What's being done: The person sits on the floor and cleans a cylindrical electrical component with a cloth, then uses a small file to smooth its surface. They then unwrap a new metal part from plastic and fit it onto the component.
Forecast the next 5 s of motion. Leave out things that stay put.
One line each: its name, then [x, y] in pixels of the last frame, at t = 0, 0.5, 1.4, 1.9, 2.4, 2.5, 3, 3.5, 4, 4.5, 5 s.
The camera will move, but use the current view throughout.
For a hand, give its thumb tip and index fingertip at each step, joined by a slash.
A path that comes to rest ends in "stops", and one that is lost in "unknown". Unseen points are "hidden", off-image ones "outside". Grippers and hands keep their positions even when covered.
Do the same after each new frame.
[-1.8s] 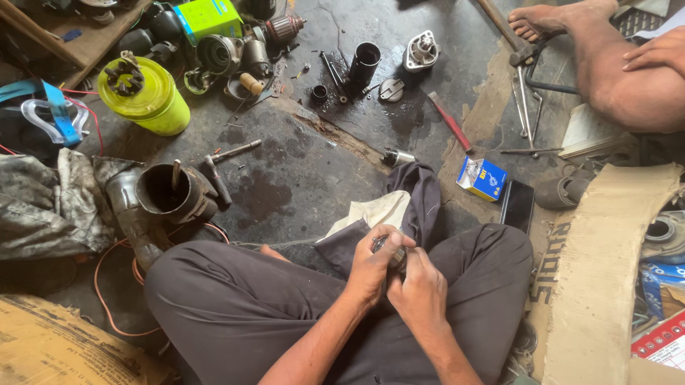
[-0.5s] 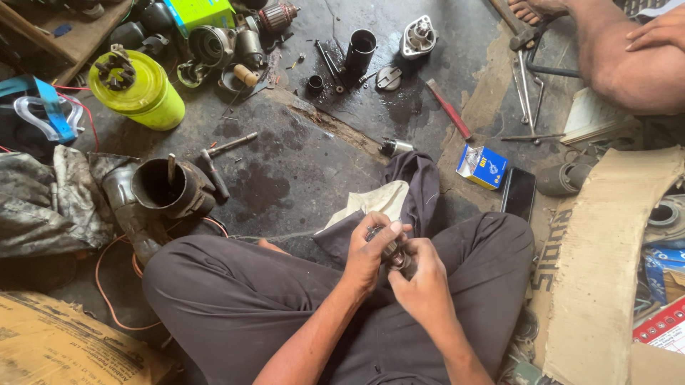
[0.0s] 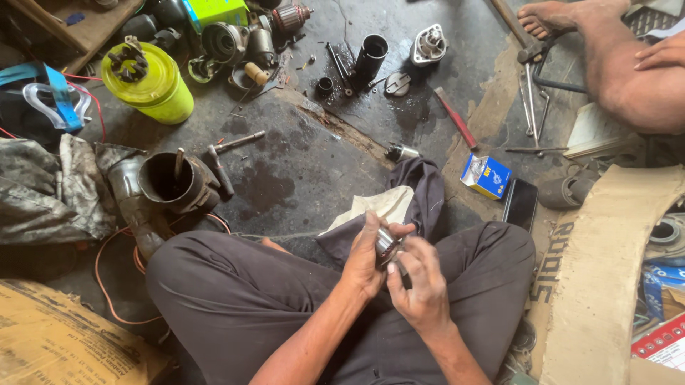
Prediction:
piece of brown sandpaper: [402, 274] [404, 268] [394, 263] [390, 264] [394, 268] [393, 271] [388, 269] [392, 271] [389, 274] [387, 276] [384, 273]
left hand: [369, 215]/[388, 228] [383, 218]/[383, 238] [370, 214]/[372, 229] [367, 214]/[365, 230] [374, 214]/[372, 236] [372, 212]/[369, 234] [372, 219]/[366, 235] stops
right hand: [391, 265]/[401, 252] [417, 257]/[415, 258] [394, 266]/[398, 269] [389, 279]/[394, 279] [404, 271]/[406, 250] [396, 263]/[399, 252] [384, 276]/[389, 275] [391, 273]/[393, 275] [386, 277]/[390, 267] [391, 271]/[390, 272] [387, 282]/[391, 283]

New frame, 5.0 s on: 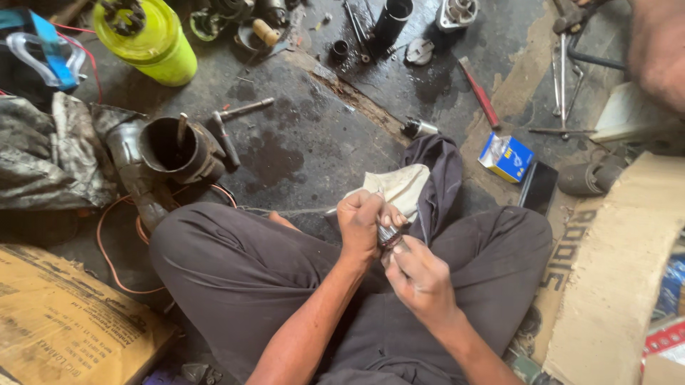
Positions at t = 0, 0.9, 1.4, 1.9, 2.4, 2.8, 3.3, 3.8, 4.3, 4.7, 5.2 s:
left hand: [380, 197]/[374, 216] [394, 192]/[392, 211] [384, 201]/[383, 216] [386, 203]/[375, 224] [386, 203]/[375, 224] [382, 204]/[372, 223] [376, 198]/[369, 216] [380, 205]/[374, 222] [379, 203]/[371, 223] [382, 206]/[371, 225] [379, 201]/[369, 222]
right hand: [395, 262]/[400, 264] [405, 245]/[410, 245] [396, 252]/[399, 249] [404, 239]/[403, 238] [406, 245]/[413, 252] [396, 253]/[393, 253] [390, 251]/[394, 247] [402, 243]/[399, 238] [403, 244]/[410, 246] [401, 245]/[411, 251] [393, 255]/[399, 260]

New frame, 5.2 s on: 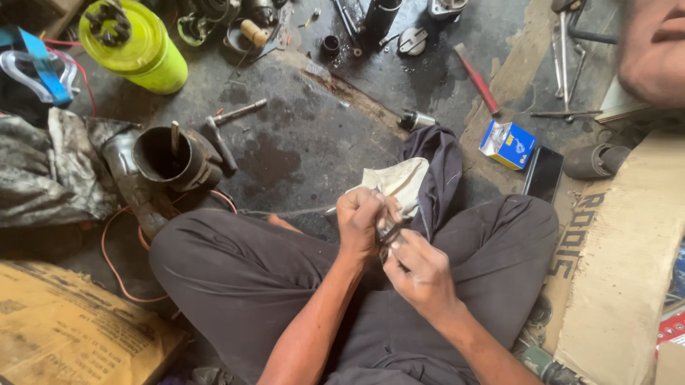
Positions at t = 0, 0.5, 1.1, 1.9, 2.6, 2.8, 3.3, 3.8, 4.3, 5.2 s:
piece of brown sandpaper: [394, 251] [389, 252] [401, 252] [402, 251] [403, 260] [405, 261] [399, 260] [397, 259] [402, 254] [412, 257]
left hand: [379, 197]/[370, 219] [378, 200]/[370, 220] [380, 202]/[389, 213] [381, 201]/[381, 222] [385, 206]/[383, 230] [382, 205]/[381, 230] [380, 204]/[380, 231] [377, 206]/[375, 228] [379, 206]/[374, 230] [392, 205]/[386, 228]
right hand: [395, 251]/[402, 256] [400, 229]/[406, 241] [405, 237]/[418, 244] [409, 241]/[408, 238] [410, 243]/[412, 241] [397, 260]/[406, 259] [402, 261]/[405, 262] [401, 235]/[410, 243] [403, 239]/[399, 235] [412, 244]/[411, 235]

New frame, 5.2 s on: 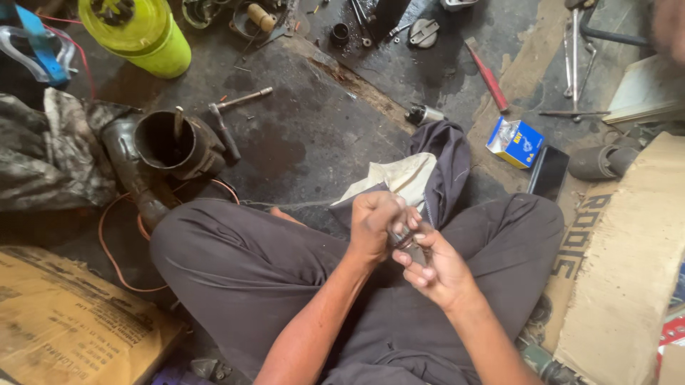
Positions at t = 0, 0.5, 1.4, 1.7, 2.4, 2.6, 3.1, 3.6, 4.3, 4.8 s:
small motor armature with copper commutator: [399, 232] [392, 231] [400, 225] [397, 235] [393, 230] [389, 228] [385, 222] [375, 221] [292, 153] [293, 132]
piece of brown sandpaper: [415, 253] [404, 253] [406, 253] [413, 256] [406, 255] [404, 250] [392, 246] [410, 223] [394, 111] [394, 111]
left hand: [397, 200]/[391, 223] [387, 198]/[384, 221] [398, 199]/[403, 212] [401, 202]/[390, 223] [390, 199]/[384, 217] [387, 195]/[379, 215] [382, 191]/[375, 210] [354, 182]/[351, 225] [282, 129]/[276, 128] [302, 131]/[286, 116]
right hand: [417, 240]/[415, 231] [410, 236]/[423, 242] [412, 249]/[418, 248] [415, 241]/[409, 235] [406, 247]/[407, 250] [413, 238]/[419, 238] [405, 253]/[402, 244] [413, 212]/[414, 200] [293, 55]/[287, 38] [291, 64]/[289, 49]

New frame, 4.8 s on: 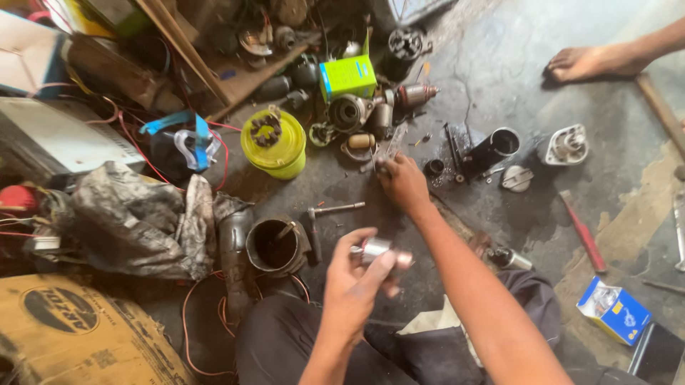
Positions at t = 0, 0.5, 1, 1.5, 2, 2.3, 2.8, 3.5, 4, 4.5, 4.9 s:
small motor armature with copper commutator: [378, 252] [353, 276] [363, 288] [358, 292] [402, 317] [402, 320] [420, 332] [427, 331] [409, 311] [421, 327] [423, 326]
small flat grey file blade: [377, 171] [389, 182] [468, 296] outside outside outside [469, 379] [455, 377] outside [450, 375] [443, 371]
left hand: [388, 256]/[374, 233] [362, 255]/[359, 259] [375, 268]/[371, 271] [371, 274]/[366, 278] [418, 304]/[415, 298] [413, 292]/[411, 300] [428, 307]/[428, 304] [437, 309]/[440, 310] [416, 290]/[417, 287] [429, 306]/[431, 303] [432, 306]/[434, 303]
right hand: [379, 173]/[380, 161] [397, 183]/[397, 172] outside outside outside outside outside/[482, 362] [448, 370]/[454, 360] outside [445, 372]/[448, 353] [441, 371]/[444, 352]

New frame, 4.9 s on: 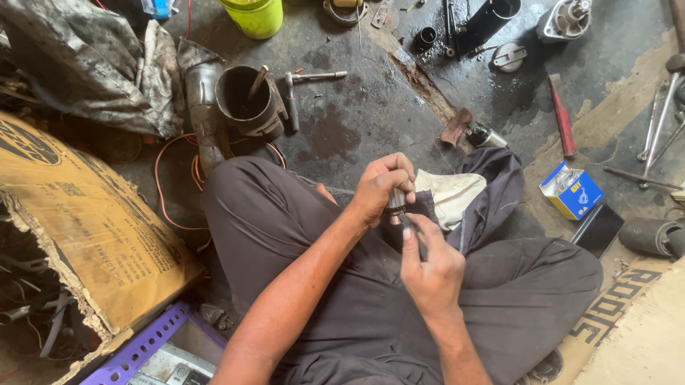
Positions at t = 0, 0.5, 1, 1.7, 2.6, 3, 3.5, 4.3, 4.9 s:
small motor armature with copper commutator: [396, 200] [386, 191] [390, 194] [378, 181] [388, 191] [378, 182] [373, 178] [397, 148] [393, 152]
small flat grey file blade: [410, 229] [419, 235] [411, 223] [402, 258] [411, 220] hidden hidden [455, 193] [415, 181]
left hand: [406, 182]/[408, 180] [394, 169]/[394, 167] [400, 175]/[402, 172] [385, 160]/[386, 157] [398, 173]/[400, 169] [383, 159]/[385, 154] [378, 151]/[376, 151] [405, 153]/[405, 130] [383, 168]/[410, 147]
right hand: [407, 229]/[413, 213] [419, 239]/[424, 222] [407, 223]/[411, 206] [401, 254]/[398, 244] [410, 220]/[414, 203] [490, 274]/[483, 253] [572, 296]/[569, 283] [446, 197]/[457, 194] [413, 186]/[419, 179]

